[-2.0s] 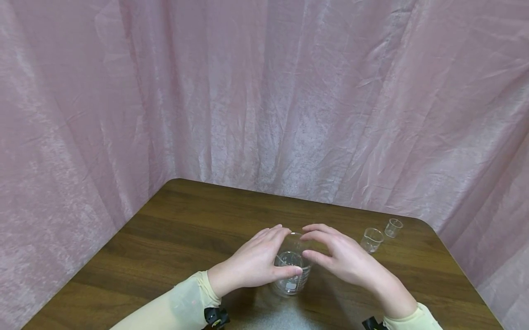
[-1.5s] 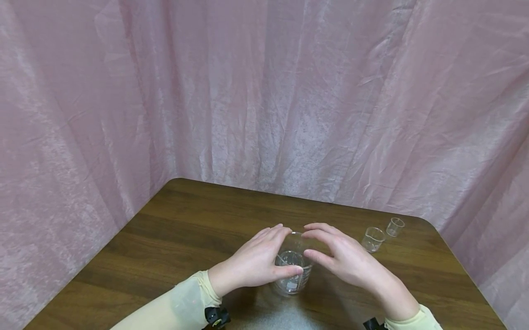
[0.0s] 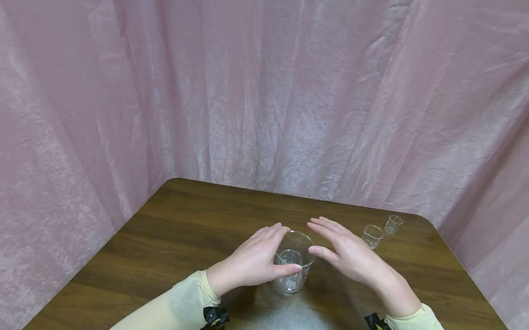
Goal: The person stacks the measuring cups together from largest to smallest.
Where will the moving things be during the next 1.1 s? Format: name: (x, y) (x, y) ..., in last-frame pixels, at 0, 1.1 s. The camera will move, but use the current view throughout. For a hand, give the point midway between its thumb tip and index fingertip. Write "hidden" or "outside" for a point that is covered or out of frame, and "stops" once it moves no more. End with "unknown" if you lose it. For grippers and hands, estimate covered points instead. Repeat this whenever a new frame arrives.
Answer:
right hand: (305, 235) (317, 229)

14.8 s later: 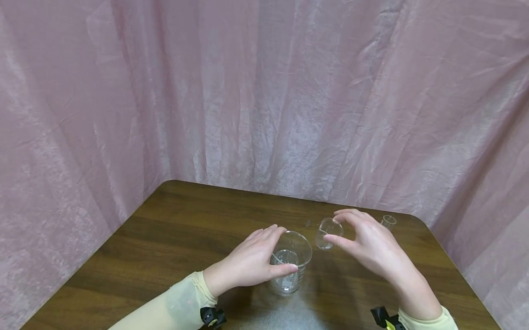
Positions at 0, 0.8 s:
small clear glass beaker: (329, 233) (318, 234)

